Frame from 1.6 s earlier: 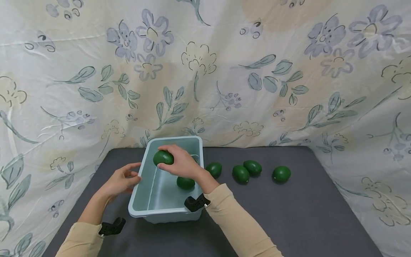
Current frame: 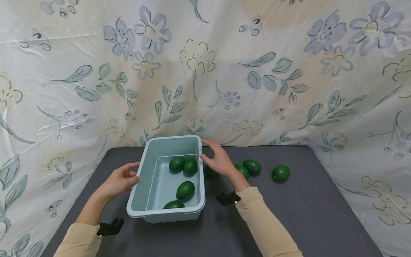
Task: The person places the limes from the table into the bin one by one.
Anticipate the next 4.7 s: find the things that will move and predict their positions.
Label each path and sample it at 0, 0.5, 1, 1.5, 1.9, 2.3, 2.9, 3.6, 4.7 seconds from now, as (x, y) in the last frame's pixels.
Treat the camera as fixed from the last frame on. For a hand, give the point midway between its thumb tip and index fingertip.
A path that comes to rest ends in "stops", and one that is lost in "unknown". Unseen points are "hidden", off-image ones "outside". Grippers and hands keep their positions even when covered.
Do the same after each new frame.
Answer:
green lime: (211, 171) (211, 171) (213, 168) (213, 169) (213, 169) (214, 167) (217, 159) (214, 150) (188, 148)
right hand: (201, 149) (208, 156) (211, 163) (211, 166) (211, 166) (213, 163) (216, 155) (212, 148) (187, 145)

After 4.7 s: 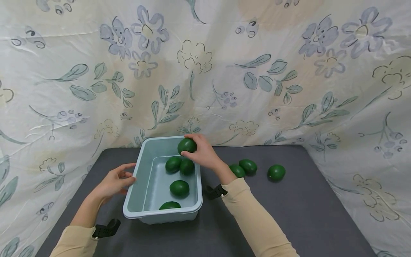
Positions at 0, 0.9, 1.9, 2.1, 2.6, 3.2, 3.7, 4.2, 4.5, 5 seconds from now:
green lime: (187, 147) (169, 153) (166, 187) stops
right hand: (184, 144) (165, 151) (164, 149) (168, 147) (189, 147) (222, 152) (245, 155) (268, 160) (277, 162) (279, 167)

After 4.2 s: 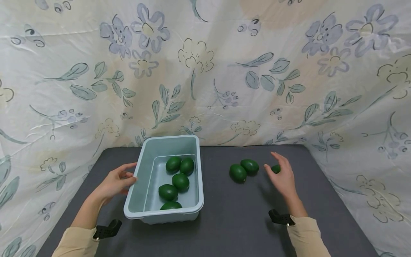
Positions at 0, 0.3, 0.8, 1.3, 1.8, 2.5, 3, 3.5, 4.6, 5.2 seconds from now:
green lime: (277, 170) (277, 170) (278, 173) (277, 172) (277, 172) (268, 166) (258, 161) (246, 155) (220, 145) (200, 145)
right hand: (270, 160) (278, 162) (280, 167) (279, 169) (278, 168) (268, 163) (257, 158) (245, 152) (218, 143) (198, 143)

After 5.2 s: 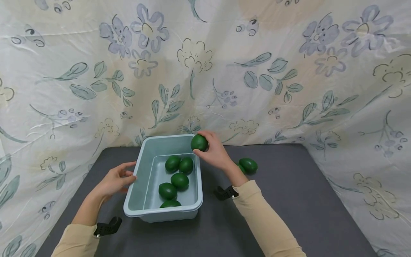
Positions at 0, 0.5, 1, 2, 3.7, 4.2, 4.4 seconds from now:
green lime: (199, 143) (182, 146) (169, 152) (160, 175) stops
right hand: (197, 142) (178, 144) (166, 150) (166, 148) (239, 150) (250, 156) (249, 158)

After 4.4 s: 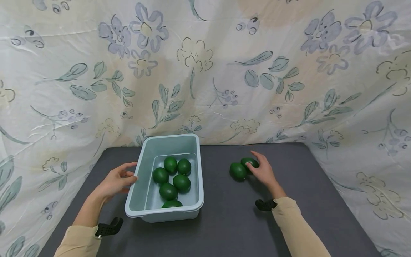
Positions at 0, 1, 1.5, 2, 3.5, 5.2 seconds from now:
green lime: (250, 164) (249, 164) (252, 160) (250, 156) (217, 146) (173, 149)
right hand: (250, 158) (250, 161) (252, 157) (249, 152) (216, 144) (171, 148)

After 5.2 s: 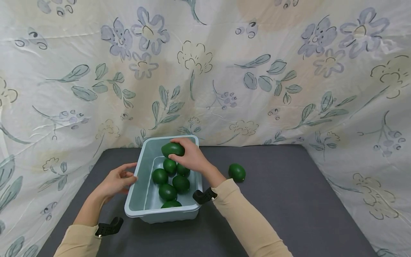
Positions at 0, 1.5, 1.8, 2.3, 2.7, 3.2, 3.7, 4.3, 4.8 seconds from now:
green lime: (173, 150) (159, 159) stops
green lime: (237, 172) (237, 172) (237, 172) (237, 172) (237, 172) (237, 171) (237, 170) (238, 168) (236, 161)
right hand: (171, 149) (193, 144) (208, 147) (227, 154) (234, 160) (236, 167) (236, 168) (236, 165) (234, 158)

